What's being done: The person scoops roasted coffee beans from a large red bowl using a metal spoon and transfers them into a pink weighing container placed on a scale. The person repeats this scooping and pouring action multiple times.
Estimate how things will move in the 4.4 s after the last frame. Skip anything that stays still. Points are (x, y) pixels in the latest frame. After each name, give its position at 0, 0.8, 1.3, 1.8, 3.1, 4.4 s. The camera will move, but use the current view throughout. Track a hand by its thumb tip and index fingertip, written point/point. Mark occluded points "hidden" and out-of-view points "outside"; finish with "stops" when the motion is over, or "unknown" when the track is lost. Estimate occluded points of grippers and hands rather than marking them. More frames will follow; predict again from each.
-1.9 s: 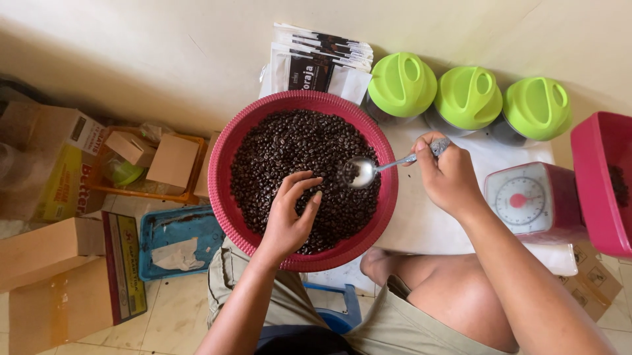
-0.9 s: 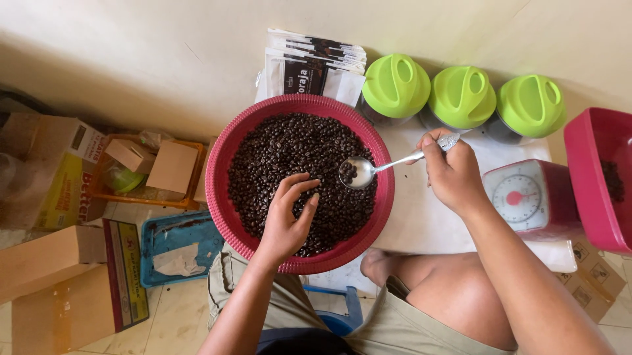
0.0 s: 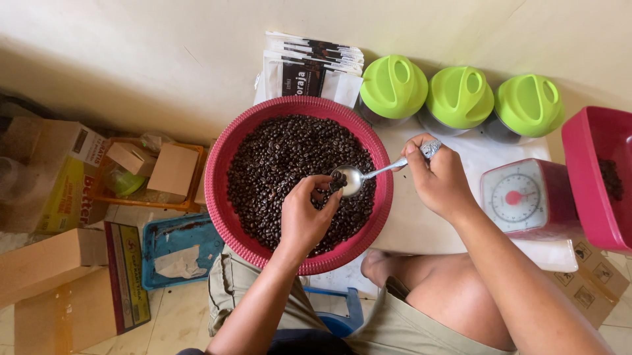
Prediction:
metal spoon: (383, 171) (383, 170) (383, 171) (383, 172) (383, 173) (414, 172)
left hand: (339, 192)/(330, 179) (322, 186)/(324, 178) (319, 199)/(333, 182) (320, 205)/(341, 187) (320, 204)/(340, 183) (327, 193)/(337, 181)
right hand: (413, 149)/(404, 158) (413, 147)/(405, 157) (413, 149)/(404, 158) (413, 148)/(404, 157) (412, 151)/(403, 161) (454, 150)/(442, 161)

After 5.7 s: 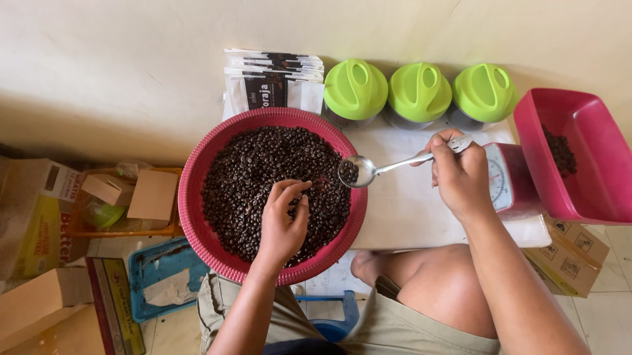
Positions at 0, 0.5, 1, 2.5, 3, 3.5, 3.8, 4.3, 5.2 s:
metal spoon: (399, 165) (401, 163) (407, 161) (424, 126) (338, 175) (319, 195) (328, 190) (340, 178) (348, 173)
left hand: (304, 198)/(311, 183) (304, 200)/(310, 184) (307, 197)/(314, 181) (273, 193)/(280, 180) (253, 202)/(253, 188) (276, 205)/(270, 192) (278, 204)/(277, 189) stops
right hand: (437, 140)/(429, 153) (439, 140)/(430, 152) (447, 140)/(438, 152) (449, 137)/(443, 134) (340, 176)/(339, 171) (330, 187)/(327, 189) (338, 171)/(335, 179) (363, 152)/(359, 162) (374, 148)/(367, 158)

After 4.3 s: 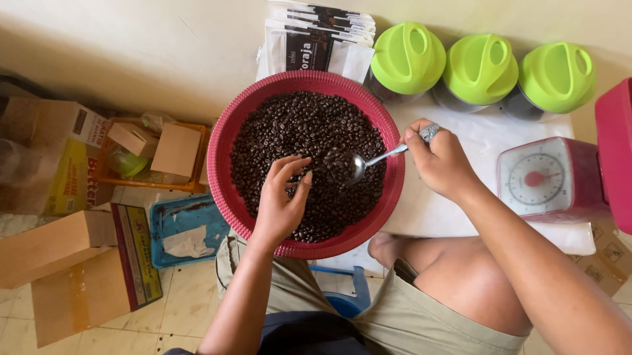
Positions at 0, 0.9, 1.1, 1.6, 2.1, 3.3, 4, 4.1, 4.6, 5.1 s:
metal spoon: (381, 157) (392, 153) (393, 153) (399, 151) (400, 149) (404, 150) (408, 148) (411, 147) (417, 145) (418, 145)
left hand: (310, 175)/(312, 158) (314, 175)/(316, 160) (315, 175)/(317, 160) (316, 177)/(318, 161) (318, 178)/(321, 162) (324, 179)/(327, 165) stops
right hand: (412, 132)/(404, 143) (426, 129)/(415, 139) (426, 128)/(417, 138) (430, 126)/(421, 136) (435, 125)/(426, 135) (441, 125)/(433, 136) (449, 122)/(438, 135) (454, 121)/(444, 134) (457, 121)/(446, 132) (462, 124)/(449, 135)

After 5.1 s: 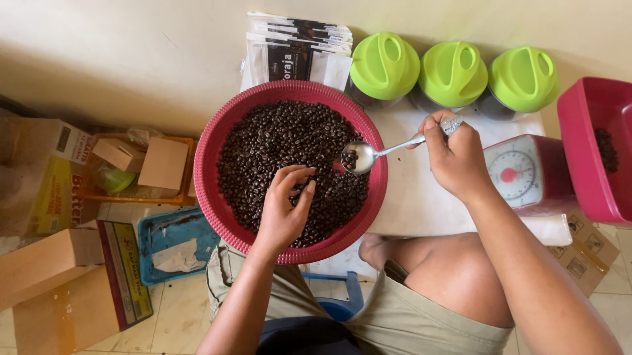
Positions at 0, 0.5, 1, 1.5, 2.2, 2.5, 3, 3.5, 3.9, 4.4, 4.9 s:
metal spoon: (397, 147) (390, 153) (390, 155) (390, 155) (392, 153) (391, 155) (392, 154) (392, 155) (396, 153) (406, 152) (463, 142)
left hand: (313, 183)/(315, 169) (347, 198)/(339, 164) (355, 199)/(342, 162) (357, 201)/(344, 162) (356, 200)/(338, 155) (356, 200)/(340, 160) (354, 201)/(339, 156) (351, 200)/(330, 157) (349, 201)/(329, 159) (347, 199)/(330, 161) (347, 192)/(333, 159)
right hand: (436, 125)/(426, 135) (422, 128)/(412, 139) (418, 128)/(408, 139) (422, 129)/(410, 139) (427, 129)/(418, 139) (425, 129)/(417, 141) (427, 130)/(418, 140) (428, 129)/(419, 141) (433, 130)/(424, 141) (442, 128)/(432, 140) (512, 126)/(502, 133)

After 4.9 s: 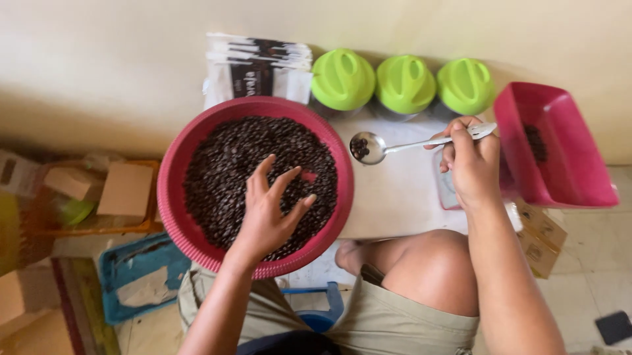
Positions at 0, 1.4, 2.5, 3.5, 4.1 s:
metal spoon: (417, 144) outside (308, 147) (324, 150) (334, 148)
left hand: (314, 199)/(299, 168) (317, 199)/(308, 172) (273, 205)/(247, 180) (267, 194)/(251, 169) (271, 196)/(256, 171)
right hand: (456, 127)/(448, 134) outside (315, 145)/(312, 146) (346, 122)/(340, 133) (356, 120)/(349, 130)

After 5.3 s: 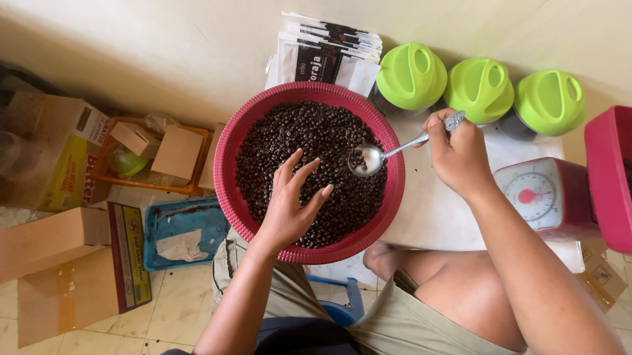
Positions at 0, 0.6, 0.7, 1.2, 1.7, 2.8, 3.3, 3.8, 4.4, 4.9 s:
left hand: (332, 188)/(319, 161) (337, 190)/(327, 162) (343, 187)/(336, 158) (362, 200)/(357, 166) (358, 197)/(350, 158) (364, 207)/(362, 168) (369, 212)/(366, 171) (363, 206)/(358, 160) (366, 213)/(364, 168) (365, 209)/(361, 159)

